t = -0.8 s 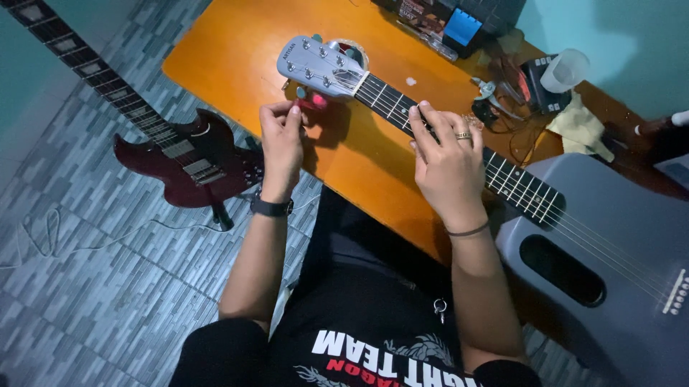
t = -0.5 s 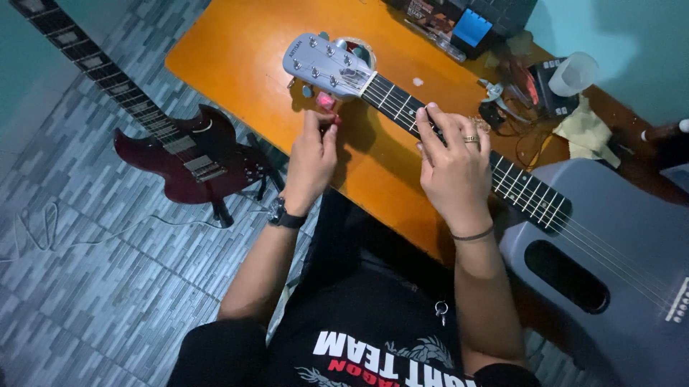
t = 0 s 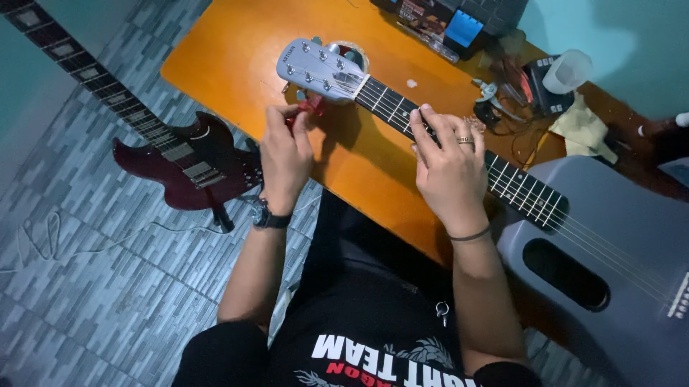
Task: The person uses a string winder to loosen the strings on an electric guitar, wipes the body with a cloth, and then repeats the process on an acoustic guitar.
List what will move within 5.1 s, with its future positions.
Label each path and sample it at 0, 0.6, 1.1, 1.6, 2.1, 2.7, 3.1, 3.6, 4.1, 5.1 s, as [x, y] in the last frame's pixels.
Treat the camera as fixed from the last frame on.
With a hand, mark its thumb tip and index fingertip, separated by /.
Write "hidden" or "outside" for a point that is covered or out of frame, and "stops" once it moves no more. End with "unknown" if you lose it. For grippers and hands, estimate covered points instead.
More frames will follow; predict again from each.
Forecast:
red string winder: [305, 109] [322, 116] [308, 107] [305, 105] [310, 112] [314, 117] [289, 116] [302, 118] [299, 115] [306, 105]
left hand: [307, 114]/[301, 111] [326, 135]/[322, 132] [296, 115]/[293, 113] [298, 110]/[294, 107] [305, 124]/[300, 122] [312, 134]/[308, 123] [295, 136]/[295, 128] [306, 133]/[304, 131] [304, 135]/[309, 135] [311, 111]/[309, 108]

